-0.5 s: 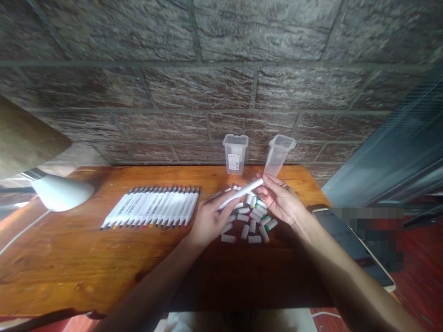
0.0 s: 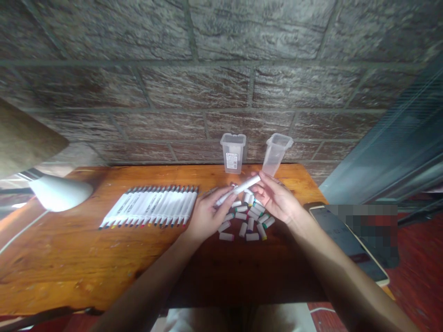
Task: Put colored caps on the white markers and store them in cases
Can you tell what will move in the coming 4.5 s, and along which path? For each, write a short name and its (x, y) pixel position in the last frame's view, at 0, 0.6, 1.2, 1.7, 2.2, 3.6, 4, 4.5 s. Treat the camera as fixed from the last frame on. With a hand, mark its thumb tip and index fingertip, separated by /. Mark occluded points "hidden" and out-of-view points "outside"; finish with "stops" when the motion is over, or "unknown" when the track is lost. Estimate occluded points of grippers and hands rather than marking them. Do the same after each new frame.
white marker with yellow-tipped caps: (239, 190) (245, 188) (245, 188) (245, 189) (269, 185) (255, 183) (240, 177) (238, 176)
left hand: (233, 199)/(236, 190) (235, 199)/(239, 198) (238, 202)/(237, 197) (238, 203)/(238, 198) (232, 197)/(234, 194) (238, 203)/(239, 198) (221, 185)/(218, 177) (214, 180)/(213, 175)
right hand: (259, 174)/(253, 174) (267, 166)/(247, 177) (271, 164)/(248, 176) (260, 173)/(248, 179) (281, 160)/(272, 174) (285, 160)/(270, 170) (268, 168)/(265, 168) (263, 174)/(266, 169)

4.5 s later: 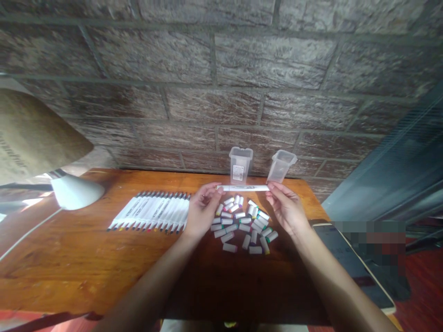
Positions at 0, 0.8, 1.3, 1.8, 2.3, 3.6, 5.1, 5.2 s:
white marker with yellow-tipped caps: (245, 188) (240, 183) (258, 131) (250, 148) (252, 147) (239, 166) (260, 141) (261, 139)
left hand: (223, 190)/(221, 186) (212, 183)/(217, 188) (209, 182)/(215, 187) (214, 184)/(217, 189) (214, 184)/(217, 189) (224, 196)/(227, 197) (192, 176)/(203, 178) (192, 176)/(203, 178)
right hand: (270, 188)/(272, 183) (268, 182)/(271, 176) (280, 124)/(284, 123) (258, 139)/(260, 135) (262, 136)/(264, 128) (255, 140)/(250, 136) (256, 143)/(253, 143) (256, 140)/(256, 136)

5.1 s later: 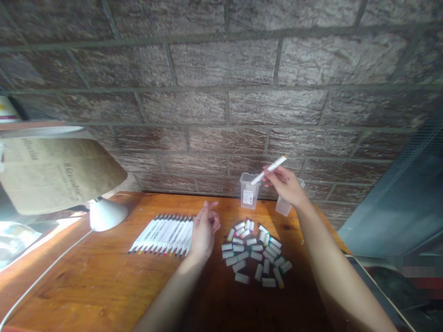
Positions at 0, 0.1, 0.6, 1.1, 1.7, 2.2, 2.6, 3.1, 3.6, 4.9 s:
white marker with yellow-tipped caps: (269, 170) (270, 167) (258, 179) (255, 187) (253, 193) (252, 194) (255, 194) (255, 195) (256, 195) (260, 195)
right hand: (265, 172)/(262, 170) (265, 169)/(265, 164) (260, 177)/(260, 173) (258, 180)/(257, 167) (254, 183)/(251, 182) (251, 186)/(249, 181) (257, 183)/(252, 180) (253, 190)/(253, 184) (256, 188)/(253, 186) (271, 184)/(270, 168)

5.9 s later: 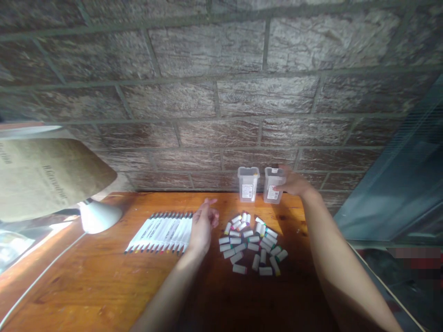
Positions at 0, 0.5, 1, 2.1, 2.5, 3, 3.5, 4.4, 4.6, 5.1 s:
left hand: (210, 199)/(216, 200) (211, 199)/(216, 201) (212, 200)/(217, 204) (207, 224)/(205, 227) (210, 228)/(207, 234) (185, 214)/(181, 220) (164, 229)/(163, 233) (161, 235)/(160, 239) (165, 235)/(163, 236) (170, 235)/(162, 235)
right hand: (275, 190)/(277, 167) (278, 188)/(279, 161) (270, 168)/(275, 180) (255, 222)/(269, 235) (254, 224)/(268, 237) (255, 222)/(270, 234) (253, 225)/(269, 233) (253, 225)/(267, 234) (255, 223)/(269, 232) (257, 221)/(271, 232)

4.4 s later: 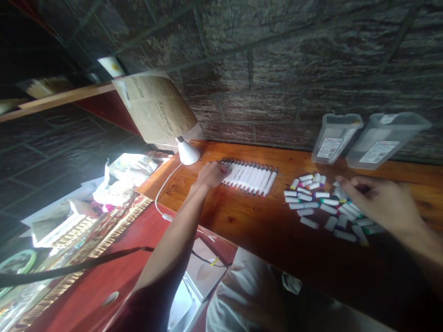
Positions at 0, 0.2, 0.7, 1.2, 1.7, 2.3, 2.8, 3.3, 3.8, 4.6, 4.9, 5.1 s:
white dual-tip marker with gray ends: hidden hidden (231, 175) (262, 160) (337, 182) (337, 184) (341, 188) (341, 188) (349, 187) (346, 192) (340, 183) (337, 181)
left hand: (229, 173)/(227, 176) (231, 173)/(229, 174) (235, 174)/(228, 173) (266, 161)/(256, 167) (343, 186)/(334, 194) (347, 188)/(338, 193) (353, 189)/(345, 193) (352, 191)/(347, 191) (349, 197)/(350, 193) (350, 198)/(348, 195) (341, 188)/(339, 184) (341, 185)/(335, 183)
right hand: (339, 180)/(352, 196) (341, 179)/(355, 196) (344, 177)/(360, 196) (341, 174)/(349, 192) (344, 171)/(335, 177) (348, 171)/(355, 182) (350, 169)/(361, 184) (354, 169)/(359, 182) (353, 186)/(349, 177) (357, 178)/(353, 174) (356, 174)/(351, 171) (356, 170)/(349, 169)

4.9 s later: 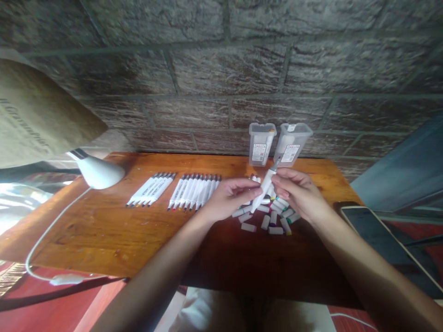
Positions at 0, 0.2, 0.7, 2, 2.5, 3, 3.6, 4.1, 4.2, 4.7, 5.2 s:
white dual-tip marker with gray ends: (264, 189) (262, 188) (268, 189) (280, 169) (281, 166) (313, 159) (318, 157) (313, 162) (314, 163) (303, 174) (301, 178)
white marker cap with orange end: hidden hidden hidden hidden (247, 196) (264, 199) (267, 203) (258, 182) stops
left hand: (265, 195)/(265, 190) (264, 192)/(263, 188) (268, 203)/(268, 193) (246, 195)/(248, 195) (247, 198)/(250, 196) (269, 208)/(268, 198) (273, 211)/(267, 197) (256, 183)/(257, 179) stops
right hand: (272, 180)/(270, 177) (272, 177)/(269, 175) (271, 178)/(272, 176) (272, 178)/(276, 171) (272, 179)/(277, 171) (291, 165)/(296, 169) (303, 160)/(313, 169) (302, 162)/(297, 161) (301, 164)/(295, 163) (286, 178)/(283, 181) (281, 181)/(280, 184)

